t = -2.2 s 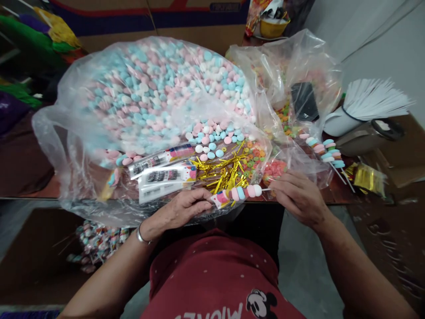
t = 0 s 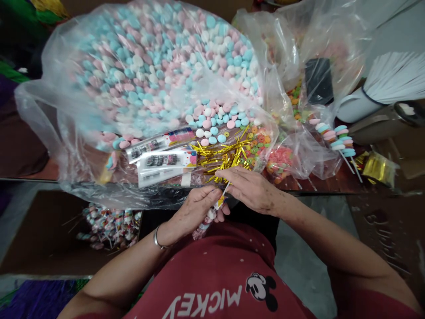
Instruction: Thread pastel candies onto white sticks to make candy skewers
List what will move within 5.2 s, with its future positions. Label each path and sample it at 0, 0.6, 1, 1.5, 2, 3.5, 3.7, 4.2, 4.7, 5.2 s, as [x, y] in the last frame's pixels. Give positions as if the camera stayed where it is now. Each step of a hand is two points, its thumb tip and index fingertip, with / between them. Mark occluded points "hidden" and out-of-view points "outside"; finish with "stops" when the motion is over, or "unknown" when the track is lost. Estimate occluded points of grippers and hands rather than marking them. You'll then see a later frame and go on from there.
pastel candy skewer: [212, 214] [210, 203] [201, 215] [197, 212] [194, 224] [198, 201] [202, 196] [205, 197] [201, 211] [202, 215]
clear printed candy wrapper: [208, 220] [208, 208] [197, 221] [193, 219] [190, 228] [195, 207] [200, 202] [203, 202] [197, 213] [198, 217]
left hand: [224, 190]/[227, 210] [216, 184]/[216, 188] [216, 200]/[216, 202] [215, 196]/[207, 210] [220, 210]/[210, 220] [207, 184]/[205, 192] [213, 176]/[208, 182] [213, 174]/[207, 179] [224, 206]/[220, 204] [219, 207]/[221, 206]
right hand: [228, 189]/[214, 176] [216, 186]/[219, 189] [213, 199]/[209, 196] [224, 188]/[216, 188] [218, 209]/[216, 207] unknown

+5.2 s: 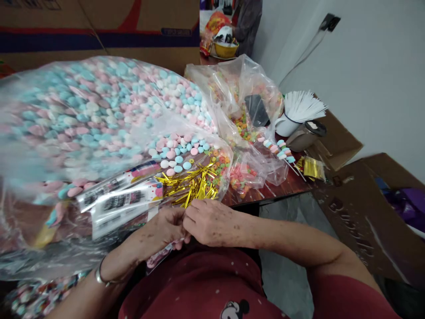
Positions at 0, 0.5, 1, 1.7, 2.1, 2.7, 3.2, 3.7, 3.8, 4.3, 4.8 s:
pastel candy skewer: [169, 250] [161, 202] [144, 217] outside hidden hidden hidden hidden hidden hidden hidden
clear printed candy wrapper: [164, 253] [159, 204] [143, 218] outside hidden hidden hidden hidden hidden hidden hidden
clear printed candy wrapper: hidden hidden hidden hidden [123, 197] [142, 193] [159, 208] [177, 221] [177, 225] [187, 222] [190, 221]
left hand: [187, 235]/[190, 233] [148, 195]/[166, 192] [137, 205]/[168, 224] [11, 257]/outside [48, 230]/[42, 225] [142, 188]/[142, 196] [166, 205]/[165, 213] [180, 217]/[182, 221] [180, 218]/[179, 227] [187, 220]/[184, 228] [189, 218]/[190, 222]
right hand: [184, 228]/[189, 225] [177, 193]/[174, 203] [166, 206]/[160, 214] [149, 245]/[152, 258] [157, 243]/[161, 255] [163, 243]/[165, 256] [177, 204]/[174, 200] [186, 213]/[187, 221] [186, 213]/[185, 218] [191, 210]/[197, 219] [191, 210]/[199, 216]

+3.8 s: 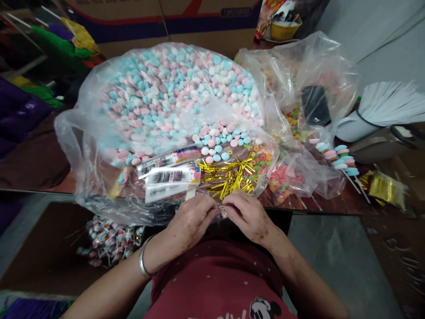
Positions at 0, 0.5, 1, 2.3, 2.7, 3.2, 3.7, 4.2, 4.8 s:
pastel candy skewer: [329, 154] [329, 154] [329, 154] [331, 156] [328, 157] [261, 184] [247, 197] [241, 199] [233, 203]
clear printed candy wrapper: [215, 214] [225, 214] [226, 213] [223, 206] [216, 201] [210, 197] [208, 204] [207, 212] [206, 220]
left hand: [218, 208]/[215, 216] [223, 212]/[219, 219] [226, 210]/[224, 214] [227, 204]/[232, 208] [223, 199]/[222, 205] [215, 193]/[215, 200] [214, 199]/[211, 208] [214, 205]/[205, 214] [222, 215]/[221, 214]
right hand: [225, 205]/[222, 209] [231, 204]/[234, 213] [231, 203]/[234, 211] [356, 178]/[349, 175] [354, 178]/[343, 181] [297, 190]/[287, 184] [283, 194]/[273, 191] [276, 192]/[266, 192] [268, 191]/[261, 194]

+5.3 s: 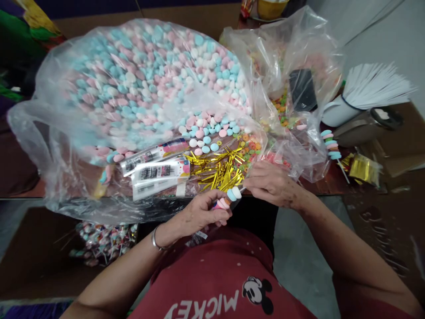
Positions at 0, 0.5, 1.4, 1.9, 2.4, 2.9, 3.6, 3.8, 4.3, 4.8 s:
pastel candy skewer: [221, 205] [217, 202] [212, 208] [211, 209] [208, 219] [206, 219] [205, 211] [207, 210] [205, 209] [199, 221]
clear printed candy wrapper: [204, 226] [200, 217] [199, 222] [199, 225] [203, 227] [203, 225] [203, 216] [205, 216] [201, 216] [193, 226]
left hand: [233, 216]/[228, 208] [221, 214]/[216, 205] [225, 223]/[217, 214] [225, 222]/[220, 212] [229, 227]/[224, 215] [219, 192]/[223, 217] [212, 178]/[211, 197] [215, 179]/[212, 191] [217, 190]/[213, 200] [213, 204]/[217, 215]
right hand: [246, 185]/[245, 193] [244, 186]/[251, 194] [233, 191]/[241, 197] [231, 193]/[235, 197] unknown

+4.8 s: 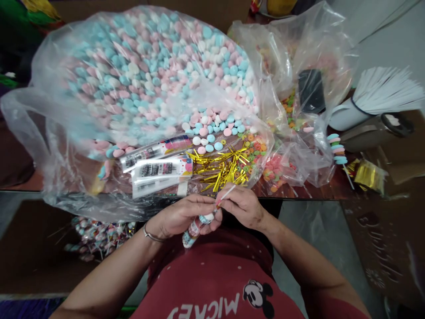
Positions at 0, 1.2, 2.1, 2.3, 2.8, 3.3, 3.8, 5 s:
pastel candy skewer: [201, 223] [201, 200] [194, 211] [208, 215] [204, 205] [205, 208] [195, 215] [171, 172]
clear printed candy wrapper: [196, 229] [198, 203] [191, 218] [204, 221] [202, 211] [203, 213] [190, 219] [168, 171]
gold twist tie: hidden [235, 156] [244, 140] [226, 155] [216, 181] [215, 182] [213, 192] [208, 182]
left hand: [218, 206]/[220, 218] [206, 196]/[205, 204] [207, 193]/[202, 200] [222, 196]/[218, 201] [216, 187]/[211, 193] [216, 187]/[209, 186] [218, 206]/[217, 206] [135, 146]/[188, 166]
right hand: [219, 202]/[214, 207] [237, 155]/[234, 162] [247, 130]/[245, 136] [233, 145]/[234, 148] [219, 179]/[217, 178] [222, 186]/[220, 196] [217, 207]/[214, 207] [216, 182]/[211, 193]

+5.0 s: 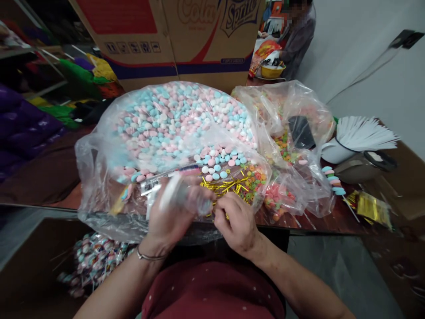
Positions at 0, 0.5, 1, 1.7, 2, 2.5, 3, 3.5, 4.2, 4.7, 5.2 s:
pastel candy skewer: [186, 195] [182, 196] [71, 226] hidden hidden hidden hidden hidden hidden hidden hidden
clear printed candy wrapper: [184, 194] [181, 194] [71, 226] hidden hidden hidden hidden hidden hidden hidden hidden
pastel candy skewer: [333, 181] [333, 181] [333, 181] [333, 181] [333, 181] [333, 181] [333, 181] [333, 181] [331, 183] [332, 184] [320, 178]
clear printed candy wrapper: hidden hidden [171, 193] [181, 191] [180, 193] [212, 215] [217, 237] [225, 234] [217, 223] [218, 224] [214, 219]
left hand: [166, 175]/[198, 191] [194, 195]/[188, 195] [95, 205]/[101, 205] [182, 187]/[182, 193] [187, 189]/[185, 197] [212, 213]/[212, 216] [220, 223]/[214, 232] [224, 223]/[219, 230] [217, 223]/[216, 230] [215, 223]/[214, 233] [219, 214]/[217, 224]
right hand: [219, 205]/[214, 215] [196, 221]/[190, 227] [207, 229]/[202, 236] [198, 238]/[195, 246] [207, 214]/[207, 206] [221, 210]/[217, 217] [225, 218]/[227, 228] [233, 218]/[235, 228] [341, 204]/[338, 204] [343, 203]/[343, 206] [342, 204]/[338, 201]

